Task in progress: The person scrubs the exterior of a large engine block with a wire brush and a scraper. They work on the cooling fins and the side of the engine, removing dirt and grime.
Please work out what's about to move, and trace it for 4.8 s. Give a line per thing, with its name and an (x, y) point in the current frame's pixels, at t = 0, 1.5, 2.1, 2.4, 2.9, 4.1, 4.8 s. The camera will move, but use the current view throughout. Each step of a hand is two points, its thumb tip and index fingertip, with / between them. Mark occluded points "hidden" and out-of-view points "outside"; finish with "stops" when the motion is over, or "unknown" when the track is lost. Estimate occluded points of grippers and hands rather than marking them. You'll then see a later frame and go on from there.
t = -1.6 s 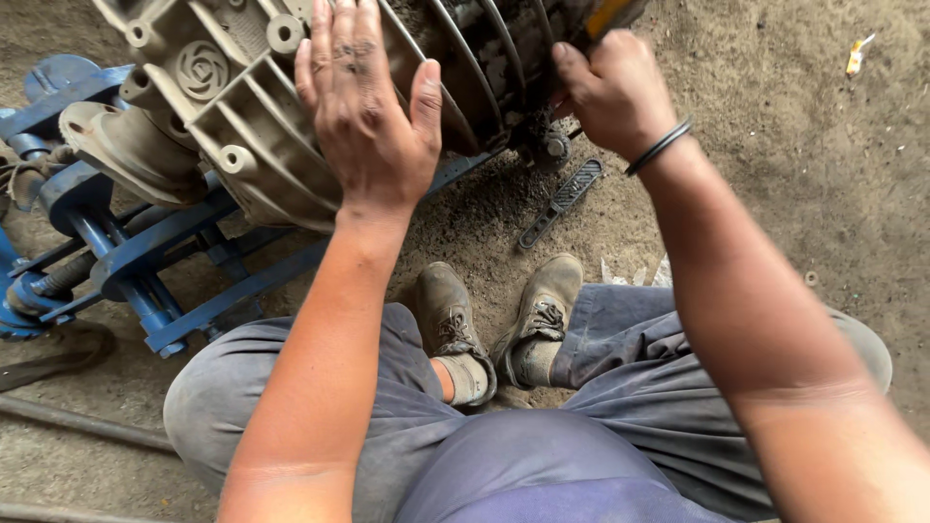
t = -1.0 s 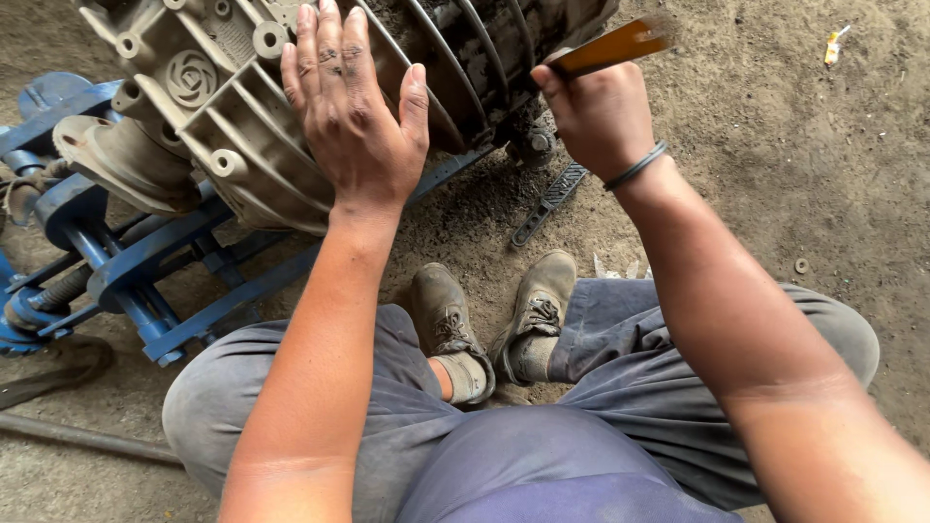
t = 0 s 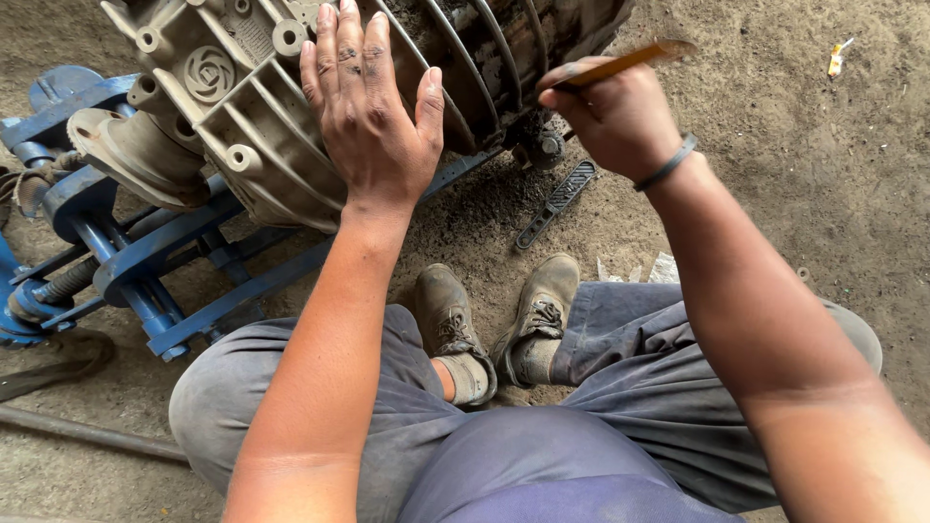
yellow and steel scraper blade: (599, 73) (591, 90) (535, 111) (524, 157) (508, 227) (530, 169) (529, 170)
left hand: (430, 65)/(376, 15) (433, 67)/(373, 15) (431, 61)/(372, 12) (435, 65)/(381, 16) (505, 135)/(492, 138) (537, 186)/(509, 137) (553, 188)/(510, 128)
right hand: (543, 94)/(542, 91) (526, 69)/(528, 64) (512, 75)/(512, 74) (518, 94)/(513, 95) (507, 160)/(507, 140) (508, 196)/(508, 204) (498, 210)/(500, 206)

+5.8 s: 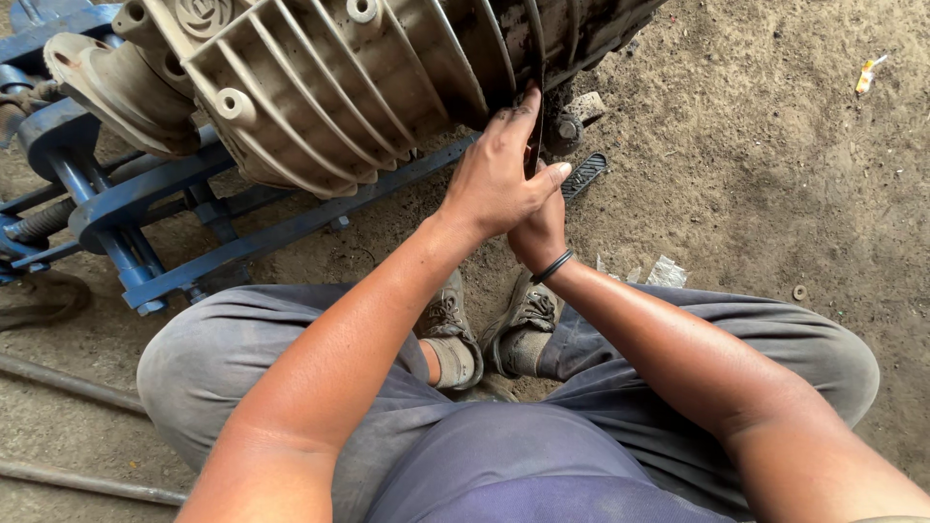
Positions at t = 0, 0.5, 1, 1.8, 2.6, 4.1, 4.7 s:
right hand: (501, 185)/(506, 177) (496, 190)/(503, 179) (496, 179)/(509, 158) (508, 177)/(516, 169) (493, 185)/(496, 181) (496, 185)/(497, 188) (491, 181)/(491, 192)

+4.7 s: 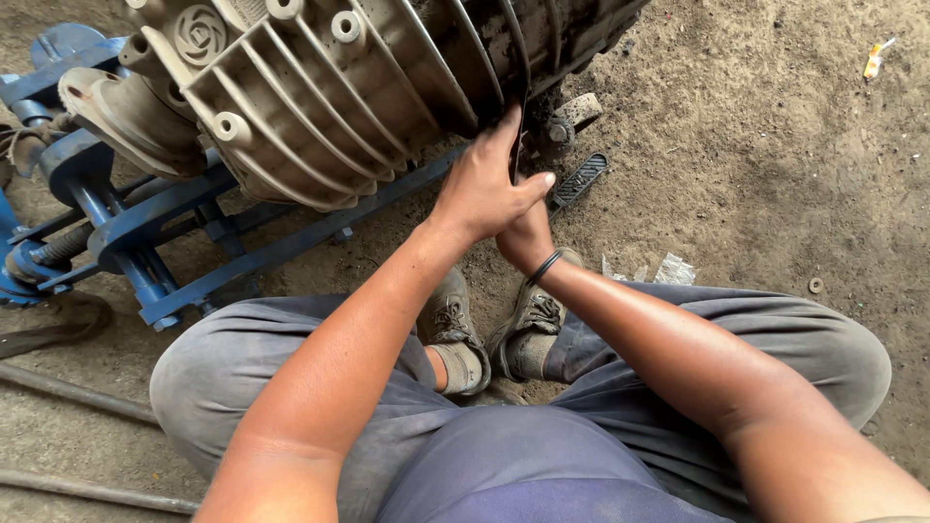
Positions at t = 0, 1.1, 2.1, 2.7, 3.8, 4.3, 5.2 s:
yellow and steel scraper blade: (516, 163) (523, 162) (513, 158) (521, 157) (538, 146) (544, 143) (544, 138)
left hand: (550, 178)/(509, 98) (562, 181)/(515, 96) (555, 177)/(510, 91) (555, 177)/(505, 85) (545, 184)/(519, 100) (564, 177)/(528, 86) (558, 182)/(534, 86)
right hand: (489, 190)/(489, 200) (496, 184)/(500, 188) (487, 186)/(487, 192) (491, 184)/(495, 175) (482, 196)/(479, 191) (510, 164)/(505, 166) (499, 181)/(520, 153)

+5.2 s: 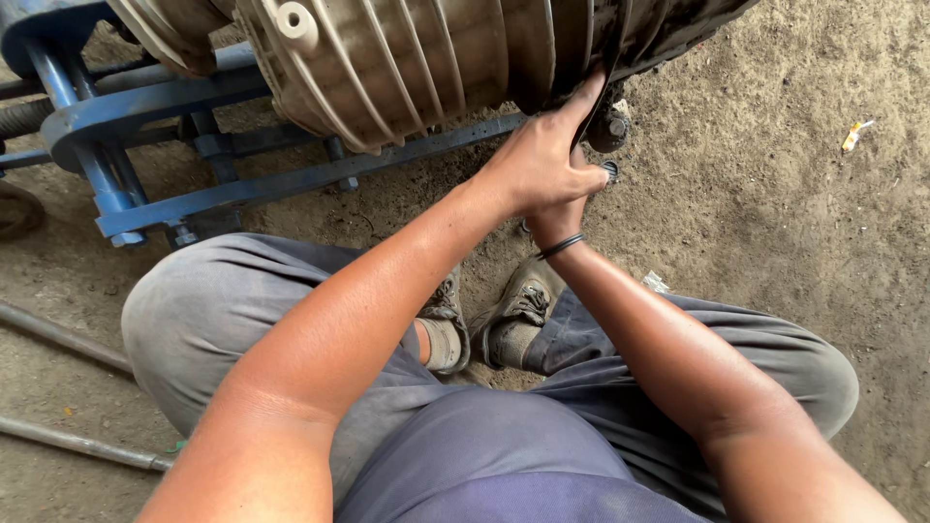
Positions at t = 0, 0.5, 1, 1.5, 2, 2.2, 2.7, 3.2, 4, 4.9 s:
yellow and steel scraper blade: (580, 135) (576, 139) (581, 133) (575, 139) (583, 128) (580, 132) (582, 122) (578, 125) (619, 136) (604, 162)
left hand: (592, 180)/(588, 79) (603, 177)/(595, 68) (600, 179)/(599, 69) (602, 182)/(597, 75) (606, 178)/(599, 61) (617, 173)/(603, 56) (613, 171)/(606, 46) (613, 167)/(606, 44) (628, 171)/(632, 47) (560, 132)/(578, 69)
right hand: (517, 166)/(545, 143) (523, 159)/(540, 140) (523, 158)/(547, 135) (518, 167)/(539, 144) (525, 149)/(541, 135) (527, 150)/(541, 129) (522, 150)/(542, 131) (520, 149)/(536, 138) (591, 157)/(582, 167) (592, 179)/(611, 172)

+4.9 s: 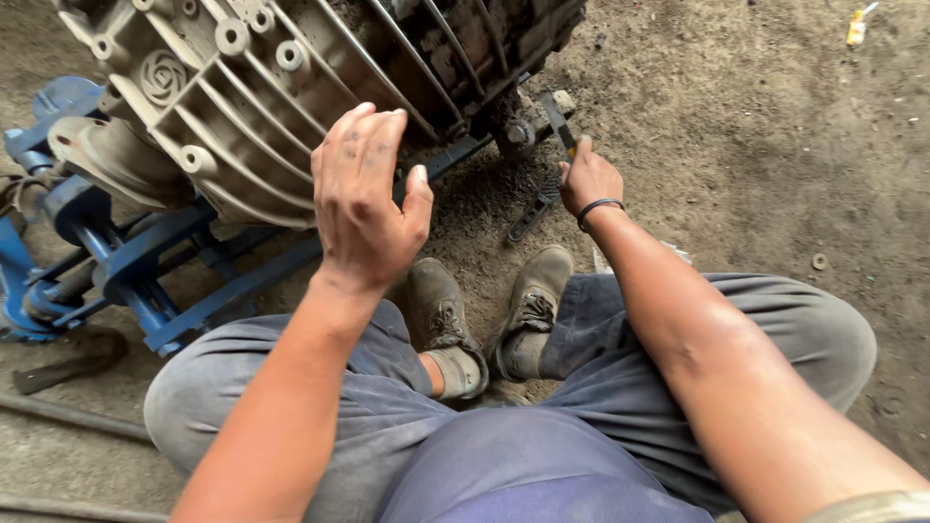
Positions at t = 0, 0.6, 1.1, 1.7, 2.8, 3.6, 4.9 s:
yellow and steel scraper blade: (568, 142) (563, 191) (621, 90) (558, 172) (517, 165) (499, 177) (489, 185)
left hand: (419, 167)/(401, 112) (412, 159)/(393, 102) (414, 161)/(390, 99) (417, 160)/(395, 95) (480, 215)/(483, 146) (485, 218)/(479, 154) (476, 212)/(473, 154)
right hand: (561, 164)/(580, 149) (574, 202)/(580, 192) (611, 105)/(625, 104) (555, 178)/(561, 175) (517, 175)/(523, 175) (498, 188)/(500, 205) (486, 190)/(485, 209)

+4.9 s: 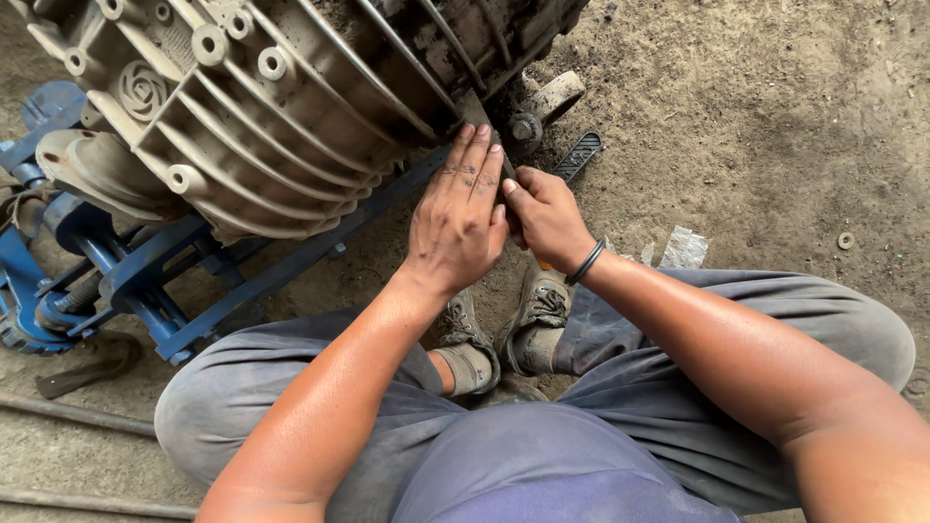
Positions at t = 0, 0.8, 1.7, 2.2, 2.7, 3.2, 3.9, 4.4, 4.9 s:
yellow and steel scraper blade: (509, 174) (513, 176) (511, 175) (509, 156) (508, 170) (508, 149) (508, 133) (505, 133) (512, 173)
left hand: (496, 205)/(491, 142) (491, 202)/(488, 142) (491, 207)/(488, 145) (492, 204)/(488, 141) (491, 210)/(494, 132) (485, 206)/(489, 121) (481, 198)/(478, 123) (474, 191)/(471, 125) (474, 180)/(468, 131)
right hand: (506, 178)/(505, 199) (506, 173)/(504, 192) (505, 175)/(507, 191) (506, 167)/(508, 188) (502, 161)/(504, 183) (504, 156)/(507, 178) (507, 140)/(521, 152) (505, 142)/(517, 160) (492, 166)/(496, 188)

